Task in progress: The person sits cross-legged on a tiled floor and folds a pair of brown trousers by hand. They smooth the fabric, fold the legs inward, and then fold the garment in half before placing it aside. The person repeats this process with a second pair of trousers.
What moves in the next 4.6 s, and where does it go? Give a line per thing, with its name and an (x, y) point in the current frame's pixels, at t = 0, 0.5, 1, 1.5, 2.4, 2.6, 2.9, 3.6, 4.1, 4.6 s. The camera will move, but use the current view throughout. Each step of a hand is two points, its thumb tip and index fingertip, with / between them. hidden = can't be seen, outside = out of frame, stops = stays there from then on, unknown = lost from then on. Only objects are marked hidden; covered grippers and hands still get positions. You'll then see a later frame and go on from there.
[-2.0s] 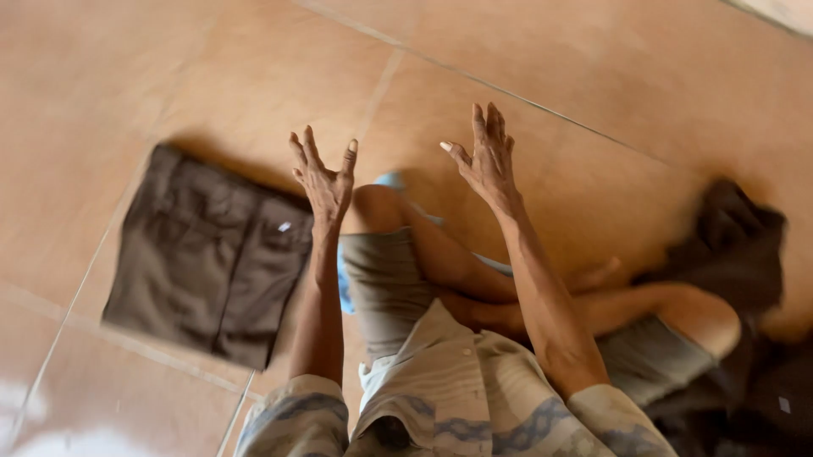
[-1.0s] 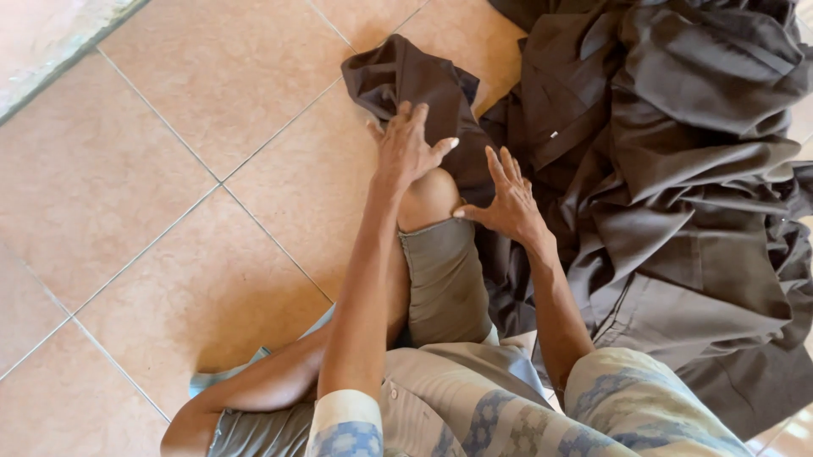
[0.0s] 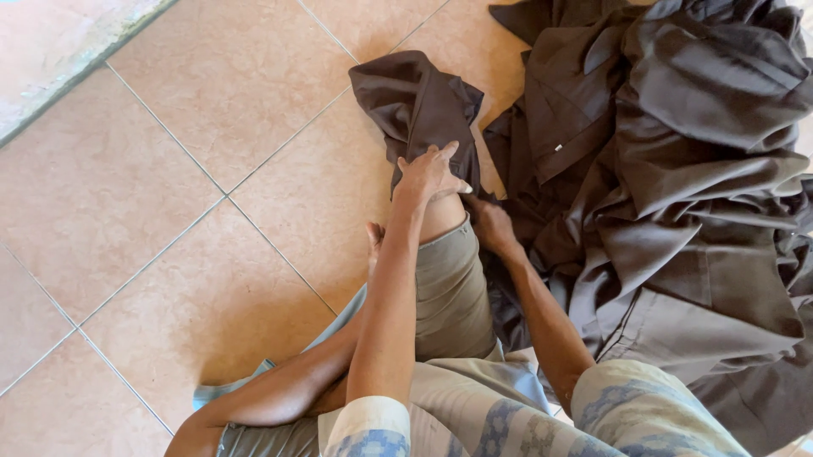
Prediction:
brown trousers: (436, 127) (418, 112) (282, 142) (266, 241) (260, 260) (254, 263) (257, 279) (229, 271) (235, 269) (264, 256)
left hand: (462, 189)/(455, 146) (433, 151)/(415, 126) (267, 174)/(235, 161) (246, 335)/(238, 350) (193, 355)/(155, 360) (165, 338)/(124, 346) (242, 300)/(208, 297) (189, 326)/(166, 327) (183, 317)/(161, 315) (304, 321)/(291, 312)
right hand: (459, 222)/(461, 197) (436, 142)/(429, 103) (339, 172)/(311, 127) (297, 303)/(247, 284) (247, 290)/(247, 232) (291, 268)/(273, 234) (299, 318)/(300, 301) (245, 219)/(226, 209) (321, 213)/(318, 208) (342, 199)/(343, 171)

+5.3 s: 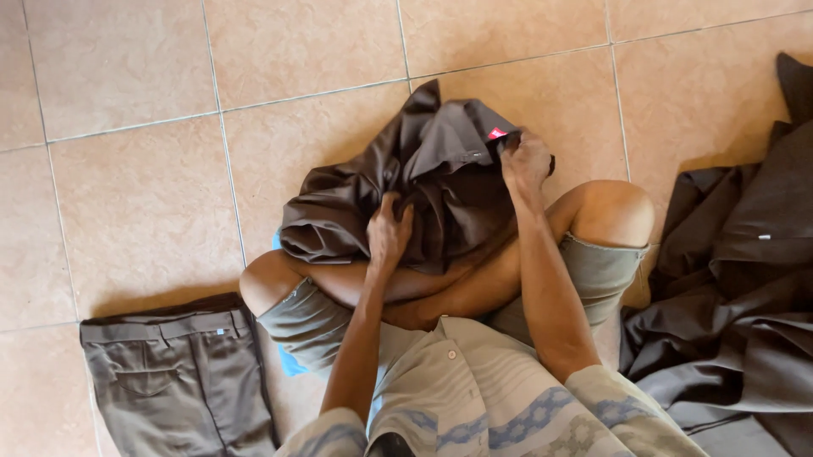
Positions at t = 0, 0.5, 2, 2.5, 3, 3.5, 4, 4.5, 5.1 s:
brown trousers: (409, 178) (416, 180) (391, 193) (384, 185) (391, 189) (399, 178) (385, 188) (374, 191) (342, 153)
left hand: (410, 207)/(399, 197) (408, 215)/(392, 209) (434, 180)/(439, 183) (297, 180)/(302, 180) (366, 140)/(366, 151) (409, 167)/(407, 168) (434, 156)/(437, 141) (445, 176)/(438, 142) (252, 126)/(247, 126)
right hand: (514, 135)/(513, 142) (520, 127)/(506, 137) (450, 179)/(448, 145) (422, 239)/(438, 219) (452, 175)/(455, 181) (445, 217)/(455, 213) (456, 189)/(455, 177) (440, 164)/(434, 153) (406, 241)/(400, 209)

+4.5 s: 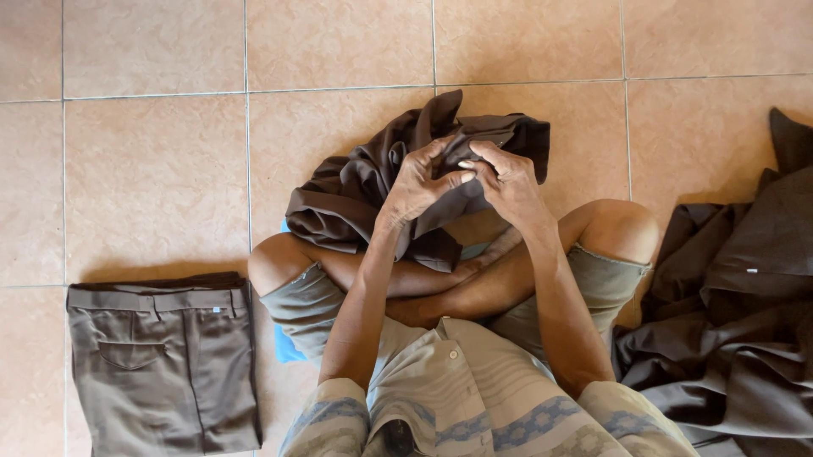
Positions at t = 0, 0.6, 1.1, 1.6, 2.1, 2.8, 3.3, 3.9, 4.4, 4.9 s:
brown trousers: (404, 178) (369, 142) (387, 134) (415, 120) (421, 126) (420, 122) (420, 123) (418, 148) (417, 150) (415, 142)
left hand: (476, 171)/(472, 138) (293, 101)/(287, 101) (243, 133)/(232, 137) (213, 144)/(186, 152) (227, 200)/(216, 208) (228, 200)/(219, 208) (221, 198)/(212, 207) (218, 196)/(210, 206) (222, 195)/(219, 202) (226, 192)/(225, 198)
right hand: (471, 160)/(466, 148) (415, 239)/(414, 206) (488, 158)/(506, 145) (590, 115)/(587, 125) (476, 175)/(473, 130) (484, 173)/(491, 157) (530, 156)/(531, 158) (485, 178)/(485, 154) (455, 196)/(462, 187) (458, 170)/(458, 164)

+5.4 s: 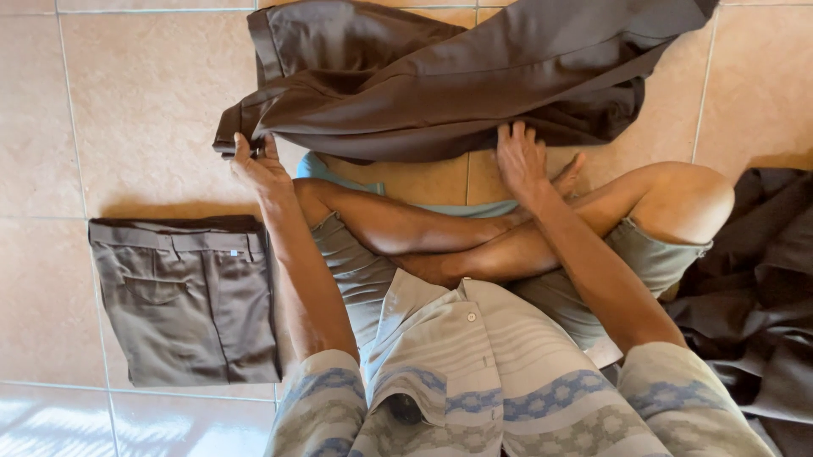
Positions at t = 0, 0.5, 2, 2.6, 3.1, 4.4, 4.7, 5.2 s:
brown trousers: (451, 86) (444, 100) (443, 96) (449, 100) (457, 98) (425, 88) stops
left hand: (236, 132)/(238, 136) (236, 133)/(237, 142) (233, 142)/(234, 148) (228, 144)/(232, 154) (454, 136)/(444, 92) (288, 54)/(274, 54) (281, 89)/(270, 88) (287, 103)/(277, 98)
right hand: (496, 160)/(504, 136) (530, 175)/(527, 173) (501, 165)/(498, 163) (505, 146)/(503, 144) (473, 112)/(466, 112) (469, 150)/(461, 136) (580, 110)/(582, 95) (553, 112)/(564, 91)

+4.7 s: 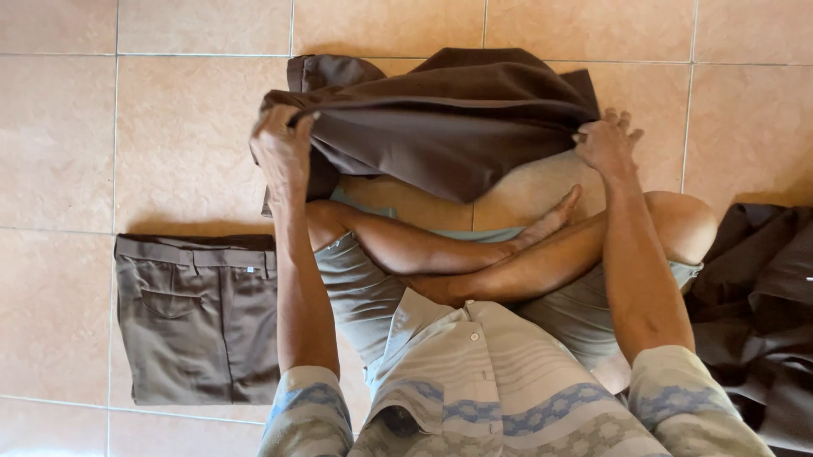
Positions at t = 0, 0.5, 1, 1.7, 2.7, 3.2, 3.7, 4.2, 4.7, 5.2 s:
brown trousers: (432, 124) (436, 122) (435, 124) (434, 131) (384, 143) (365, 129) (390, 108) (377, 120) stops
left hand: (309, 117)/(300, 115) (312, 129)/(304, 124) (310, 127)/(304, 122) (295, 176)/(292, 161) (438, 136)/(430, 112) (347, 155)/(288, 127) (353, 144)/(289, 122) (269, 141)/(253, 129) (298, 114)/(231, 117) (308, 141)/(304, 139)
right hand: (573, 149)/(574, 135) (548, 148)/(557, 130) (480, 174)/(486, 167) (485, 199)/(485, 195) (474, 135)/(459, 129) (534, 117)/(538, 96) (518, 141)/(534, 84) (536, 116)/(537, 112) (596, 100)/(628, 63) (529, 162)/(522, 161)

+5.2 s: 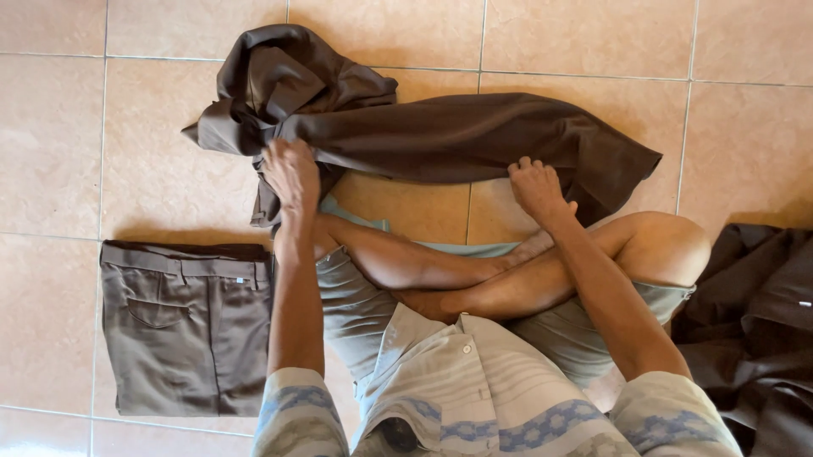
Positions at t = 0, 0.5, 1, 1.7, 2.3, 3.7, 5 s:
brown trousers: (375, 129) (362, 122) (356, 125) (365, 123) (377, 115) (383, 130) (374, 136)
left hand: (303, 151)/(299, 148) (333, 113)/(298, 85) (330, 138)/(336, 139) (308, 124)/(318, 127) (246, 175)/(245, 178) (374, 179)/(323, 144) (392, 185)/(386, 175)
right hand: (526, 177)/(518, 174) (546, 171)/(536, 155) (611, 132)/(601, 112) (602, 138)/(606, 117) (557, 184)/(546, 161) (578, 158)/(634, 140) (613, 137)/(677, 123)

